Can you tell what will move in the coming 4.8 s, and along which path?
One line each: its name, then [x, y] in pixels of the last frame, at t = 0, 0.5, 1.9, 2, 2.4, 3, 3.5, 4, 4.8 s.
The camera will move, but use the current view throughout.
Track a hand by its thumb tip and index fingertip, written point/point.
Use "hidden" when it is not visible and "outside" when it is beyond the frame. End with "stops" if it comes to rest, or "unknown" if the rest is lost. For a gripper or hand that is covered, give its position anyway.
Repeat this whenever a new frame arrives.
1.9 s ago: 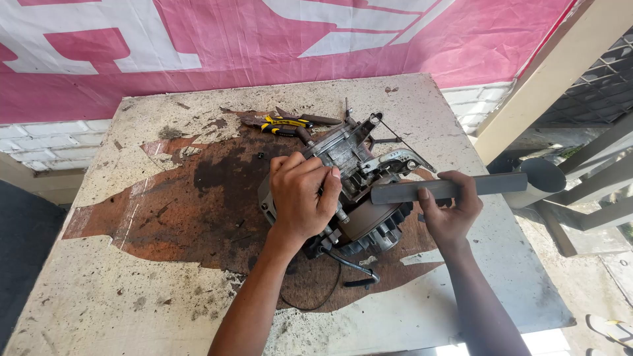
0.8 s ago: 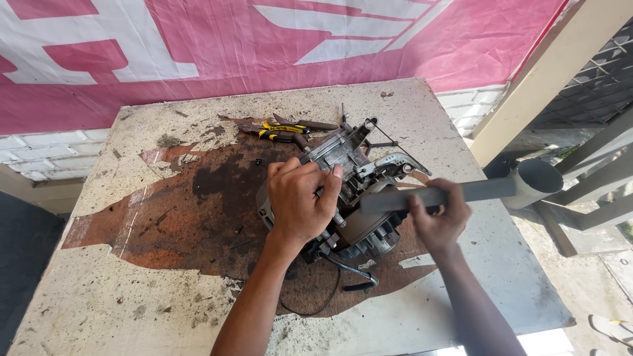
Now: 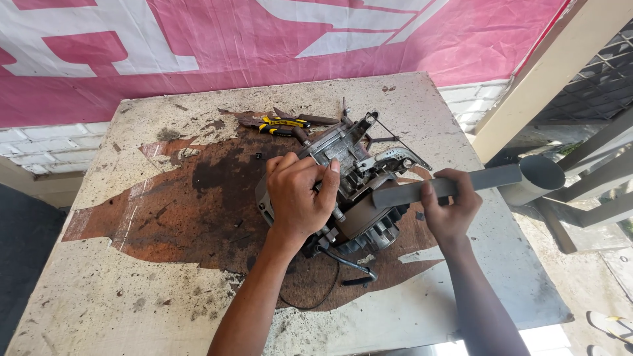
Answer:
long flat gray file: [447, 186] [446, 193] [420, 199] [430, 193] [430, 192] [432, 192] [421, 193] [431, 184] [425, 195]
right hand: [424, 182]/[433, 175] [418, 193]/[432, 181] [391, 199]/[410, 186] [404, 197]/[419, 181] [406, 197]/[421, 177] [406, 196]/[427, 179] [397, 199]/[416, 182] [408, 187]/[424, 173] [415, 194]/[412, 180]

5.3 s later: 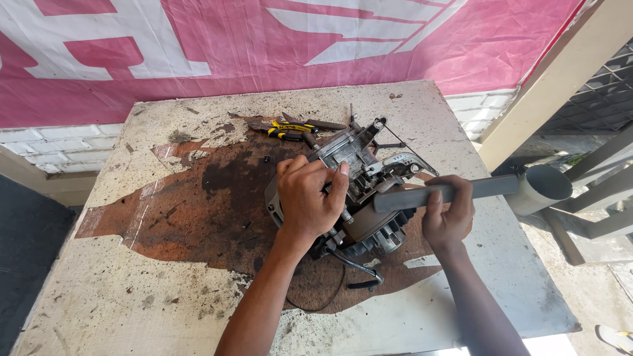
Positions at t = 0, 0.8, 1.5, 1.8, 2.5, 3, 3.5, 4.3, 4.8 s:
long flat gray file: [447, 193] [432, 199] [434, 206] [448, 203] [447, 194] [445, 191] [436, 193] [458, 186] [447, 192]
right hand: [437, 196]/[437, 179] [419, 195]/[429, 186] [416, 195]/[428, 193] [447, 191]/[440, 191] [449, 185]/[437, 183] [443, 187]/[444, 175] [432, 191]/[434, 174] [454, 184]/[459, 169] [441, 190]/[446, 177]

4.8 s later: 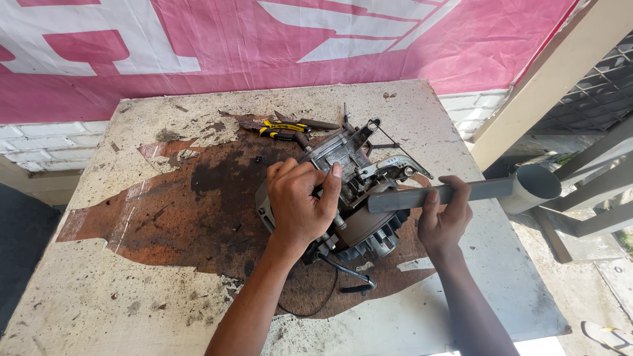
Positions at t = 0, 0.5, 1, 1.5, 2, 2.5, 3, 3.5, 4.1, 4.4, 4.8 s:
long flat gray file: [441, 195] [426, 205] [428, 209] [433, 207] [444, 196] [441, 197] [422, 208] [414, 220] [444, 199] [420, 218] [420, 219]
right hand: [435, 194]/[440, 180] [417, 200]/[426, 191] [417, 198]/[424, 193] [423, 196]/[426, 193] [441, 186]/[442, 182] [433, 191]/[432, 182] [407, 204]/[413, 190] [393, 223]/[404, 206] [436, 190]/[436, 179] [400, 211]/[403, 196] [400, 211]/[406, 199]

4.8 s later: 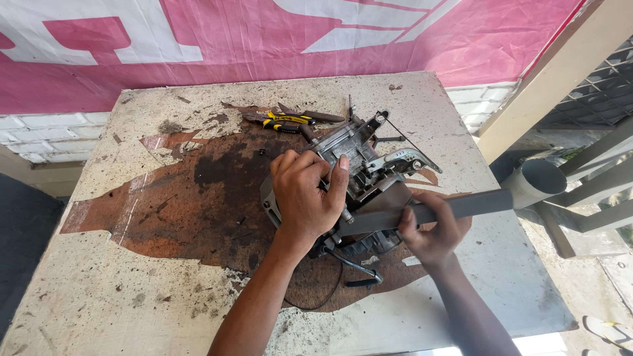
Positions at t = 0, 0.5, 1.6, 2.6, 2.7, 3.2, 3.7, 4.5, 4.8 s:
long flat gray file: [426, 213] [439, 208] [444, 196] [455, 190] [447, 201] [433, 212] [452, 207] [436, 211] [437, 215]
right hand: [406, 204]/[412, 192] [415, 203]/[422, 193] [407, 198]/[409, 185] [395, 201]/[417, 175] [384, 210]/[405, 186] [381, 217]/[388, 199] [406, 205]/[407, 190] [390, 213]/[391, 198] [397, 207]/[398, 193]

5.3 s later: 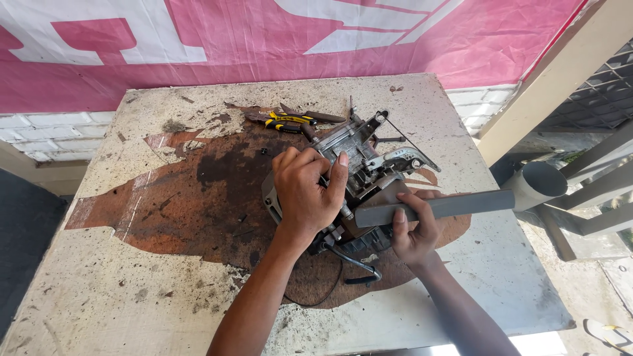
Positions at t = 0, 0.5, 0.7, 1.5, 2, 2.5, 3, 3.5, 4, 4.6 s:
long flat gray file: [435, 209] [445, 206] [450, 200] [449, 199] [468, 194] [467, 197] [464, 198] [441, 208] [431, 212] [460, 199]
right hand: [398, 207]/[398, 191] [406, 206]/[408, 189] [418, 199]/[411, 185] [410, 197]/[412, 183] [430, 192]/[426, 182] [433, 192]/[426, 188] [432, 196]/[423, 190] [400, 215]/[404, 202] [386, 216]/[390, 204] [428, 200]/[423, 188]

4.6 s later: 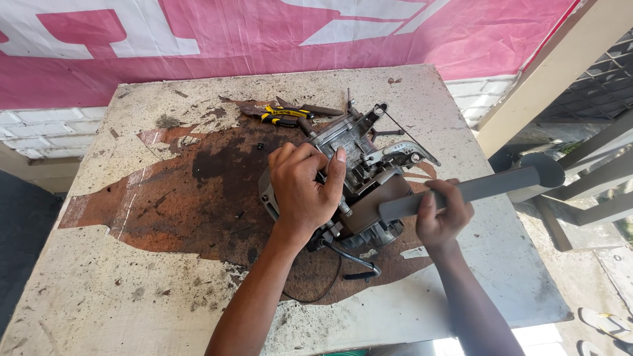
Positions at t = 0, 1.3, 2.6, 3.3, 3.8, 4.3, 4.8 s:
long flat gray file: [459, 194] [440, 202] [418, 208] [456, 192] [446, 199] [434, 206] [424, 217]
right hand: [426, 195]/[421, 183] [397, 211]/[400, 191] [374, 215]/[379, 198] [419, 190]/[423, 174] [404, 196]/[406, 184] [390, 202]/[393, 189] [372, 211]/[374, 203]

